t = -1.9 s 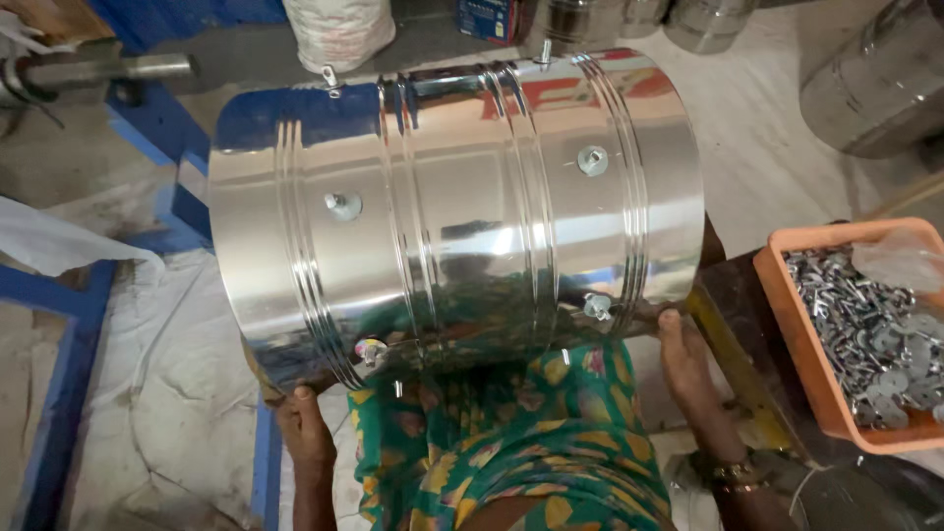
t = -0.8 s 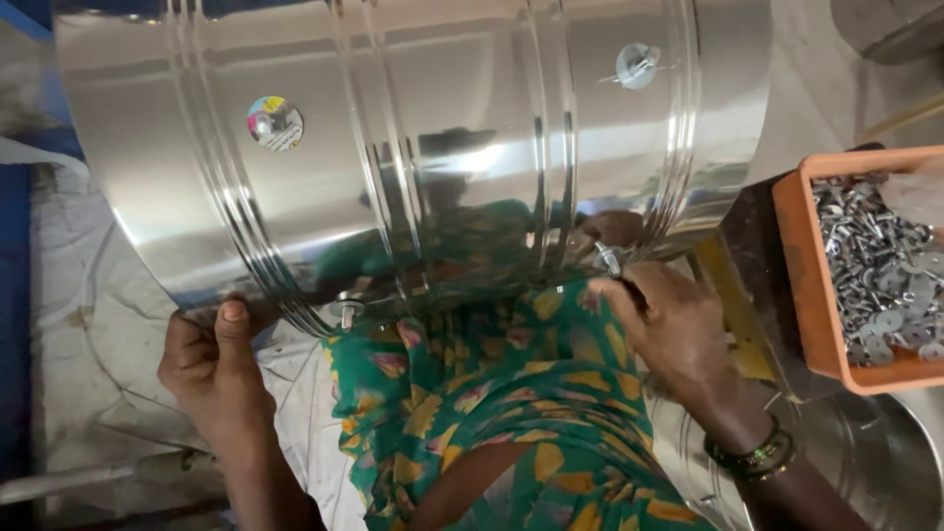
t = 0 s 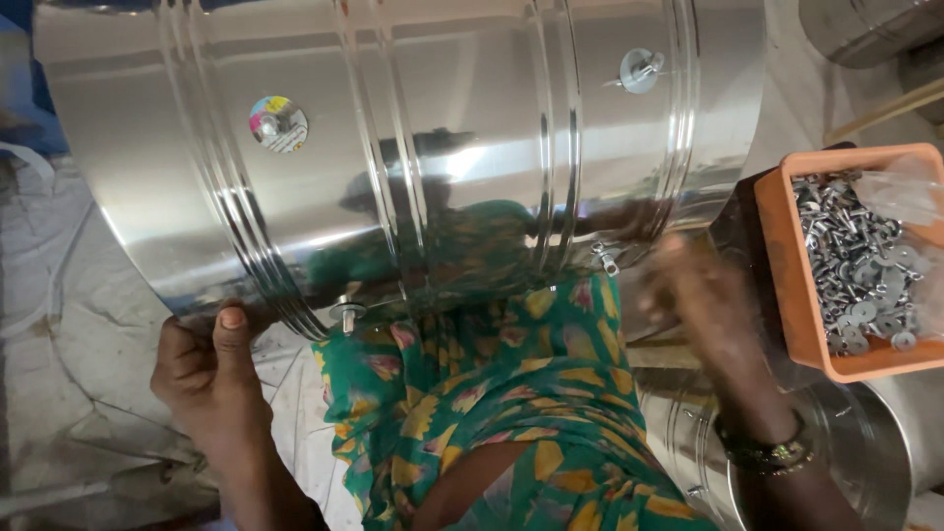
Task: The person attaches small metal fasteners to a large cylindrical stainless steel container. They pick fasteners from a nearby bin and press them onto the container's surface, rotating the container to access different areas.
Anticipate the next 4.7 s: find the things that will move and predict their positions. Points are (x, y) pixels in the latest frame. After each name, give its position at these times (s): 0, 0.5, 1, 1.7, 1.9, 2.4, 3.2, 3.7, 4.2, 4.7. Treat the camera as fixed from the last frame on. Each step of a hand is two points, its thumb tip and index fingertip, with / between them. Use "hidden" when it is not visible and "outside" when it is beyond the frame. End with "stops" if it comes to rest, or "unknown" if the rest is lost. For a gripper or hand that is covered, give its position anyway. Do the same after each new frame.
large ribbed stainless steel cylinder: (413, 136) (423, 107) (451, 122) (407, 135) (415, 145) (411, 140) (406, 131) (410, 128) (433, 114) (425, 127)
left hand: (234, 309)/(235, 328) (259, 333)/(265, 312) (201, 304)/(215, 292) (210, 324)/(240, 325) (219, 322)/(253, 325) (211, 325)/(244, 322) (234, 318)/(255, 311) (238, 320)/(260, 316) (288, 326)/(290, 314) (243, 337)/(250, 323)
right hand: (673, 247)/(653, 286) (638, 263)/(628, 250) (739, 173)/(717, 187) (589, 293)/(618, 288) (590, 292)/(619, 290) (619, 265)/(602, 300) (610, 248)/(652, 273) (610, 246)/(627, 274) (662, 273)/(654, 265) (699, 248)/(682, 263)

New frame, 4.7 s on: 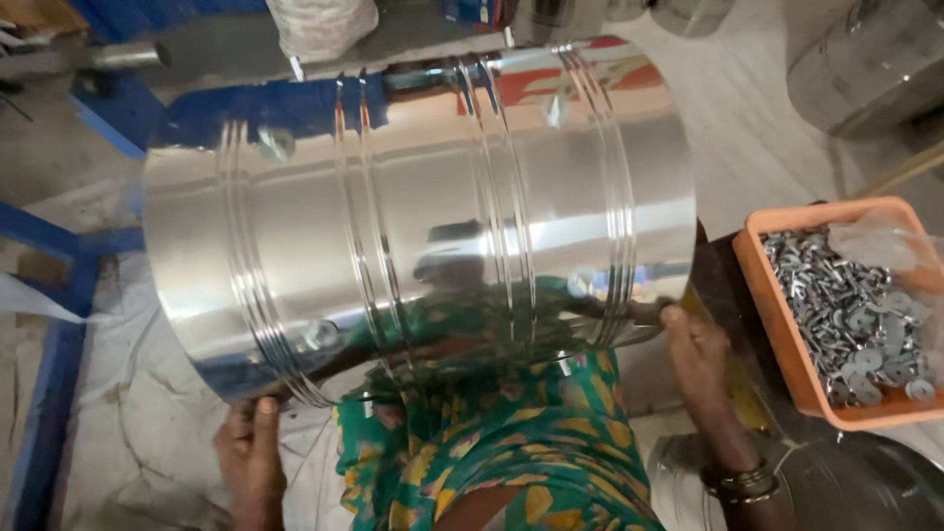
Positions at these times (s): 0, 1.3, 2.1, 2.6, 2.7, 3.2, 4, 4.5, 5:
left hand: (271, 399)/(277, 388) (293, 374)/(286, 376) (300, 374)/(295, 370) (313, 373)/(310, 371) (311, 377)/(307, 373) (322, 392)/(318, 377) (255, 382)/(257, 378) (271, 390)/(274, 391) (272, 383)/(273, 383)
right hand: (667, 307)/(658, 322) (583, 325)/(599, 333) (571, 322)/(598, 327) (583, 288)/(605, 312) (593, 300)/(607, 315) (648, 318)/(615, 312) (688, 270)/(663, 296) (611, 335)/(613, 320) (556, 345)/(580, 347)

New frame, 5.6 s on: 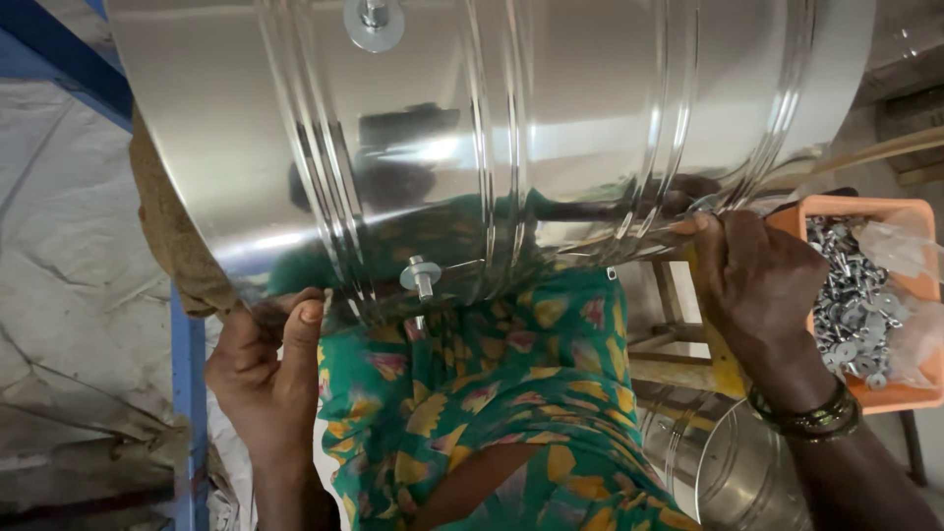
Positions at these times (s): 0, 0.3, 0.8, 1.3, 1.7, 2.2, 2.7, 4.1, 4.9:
large ribbed stainless steel cylinder: (479, 111) (509, 115) (501, 98) (526, 117) (545, 126) (511, 114) (529, 102) (515, 103) (494, 103)
left hand: (312, 306)/(302, 300) (304, 319)/(304, 306) (293, 308)/(286, 283) (255, 309)/(258, 305) (275, 284)/(260, 267) (288, 302)/(286, 298) (318, 320)/(310, 314) (302, 317)/(297, 305) (289, 284)/(293, 272)
right hand: (702, 222)/(723, 247) (706, 273)/(715, 289) (694, 283)/(686, 266) (751, 278)/(737, 278) (817, 263)/(826, 224) (680, 318)/(707, 290) (695, 294)/(713, 275) (700, 282)/(728, 266) (747, 181)/(767, 171)

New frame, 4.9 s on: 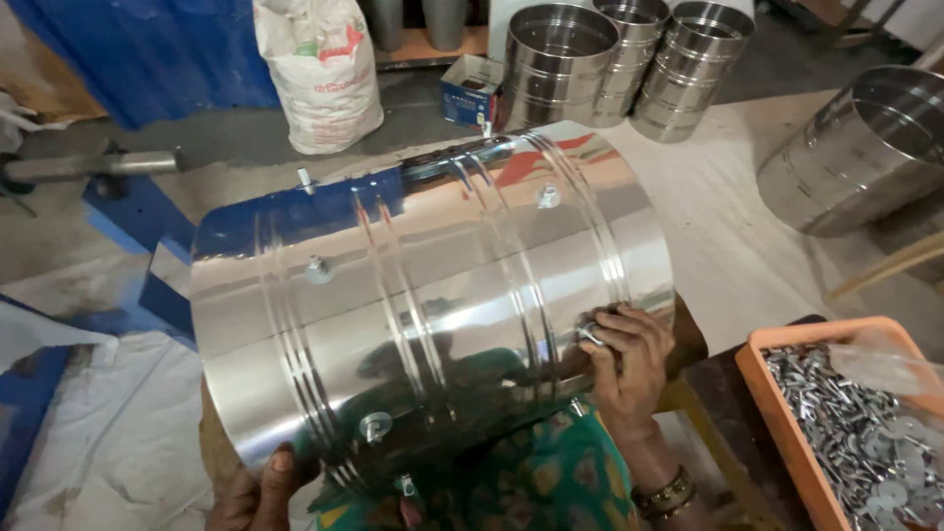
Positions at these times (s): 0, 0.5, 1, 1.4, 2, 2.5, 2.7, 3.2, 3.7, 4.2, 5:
large ribbed stainless steel cylinder: (435, 302) (468, 302) (452, 313) (451, 325) (435, 324) (437, 315) (442, 315) (443, 314) (437, 313) (417, 333) (440, 336)
left hand: (282, 465)/(287, 455) (315, 482)/(325, 474) (277, 493)/(291, 482) (232, 470)/(243, 457) (245, 506)/(253, 498) (262, 492)/(271, 488) (265, 492)/(270, 482) (265, 490)/(272, 484) (263, 491)/(272, 479) (216, 505)/(245, 495) (234, 462)/(241, 468)
right hand: (588, 337)/(596, 329) (651, 361)/(666, 347) (667, 378)/(651, 389) (691, 356)/(669, 369) (663, 383)/(680, 345) (585, 465)/(594, 453) (573, 464)/(596, 483) (582, 449)/(584, 483) (646, 440)/(656, 411) (647, 436)/(646, 422) (671, 367)/(664, 342)

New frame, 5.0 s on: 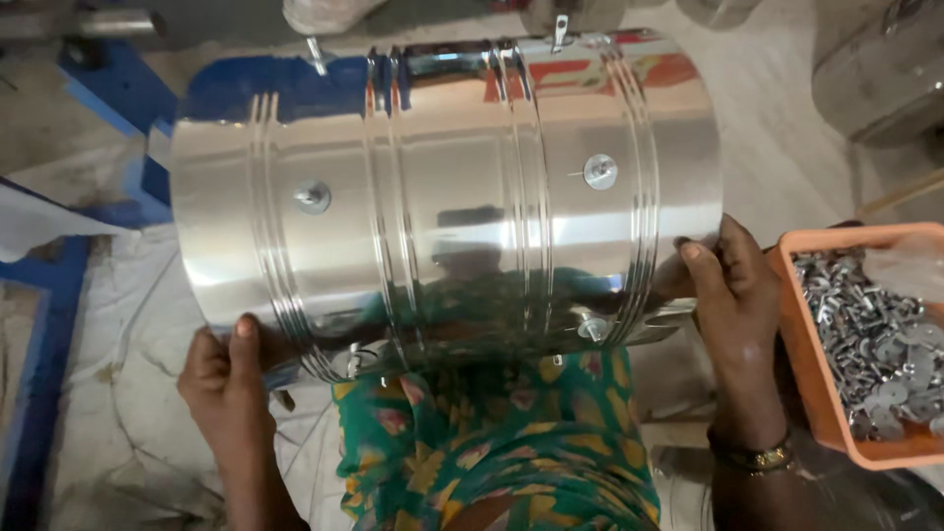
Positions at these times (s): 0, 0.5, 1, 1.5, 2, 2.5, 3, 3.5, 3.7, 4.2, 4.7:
left hand: (245, 323)/(253, 330) (272, 356)/(280, 359) (278, 353)/(282, 347) (283, 353)/(290, 352) (281, 351)/(288, 353) (265, 357)/(287, 364) (269, 364)/(294, 361) (270, 366)/(294, 360) (268, 365)/(292, 362) (264, 371)/(296, 364) (251, 382)/(274, 366)
right hand: (691, 245)/(687, 219) (614, 348)/(621, 323) (603, 334)/(614, 324) (593, 324)/(618, 334) (603, 324)/(618, 354) (658, 324)/(657, 314) (634, 322)/(631, 314) (633, 320)/(627, 315) (631, 318)/(626, 314) (626, 317)/(614, 318) (672, 314)/(664, 327)

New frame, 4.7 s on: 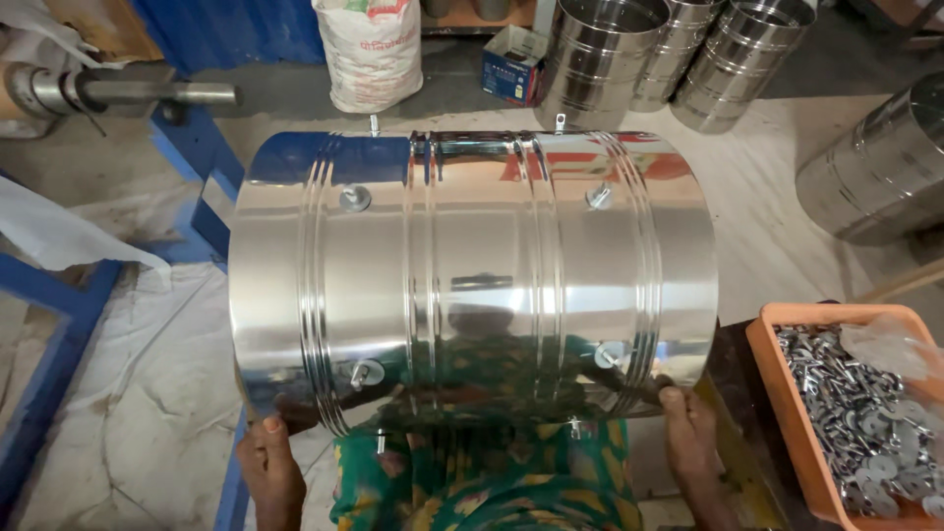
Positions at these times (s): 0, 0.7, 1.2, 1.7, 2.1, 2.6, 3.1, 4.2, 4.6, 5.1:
left hand: (274, 421)/(295, 409) (294, 342)/(287, 347) (288, 406)/(299, 407) (294, 399)/(306, 400) (292, 395)/(309, 398) (293, 393)/(310, 393) (312, 387)/(325, 391) (323, 430)/(330, 418) (271, 394)/(274, 407) (295, 376)/(295, 388)
right hand: (669, 387)/(662, 401) (687, 301)/(676, 308) (679, 320)/(698, 298) (611, 415)/(605, 396) (612, 380)/(618, 378) (615, 365)/(625, 378) (616, 334)/(642, 344) (699, 368)/(668, 380) (728, 335)/(697, 343) (669, 372)/(683, 352)

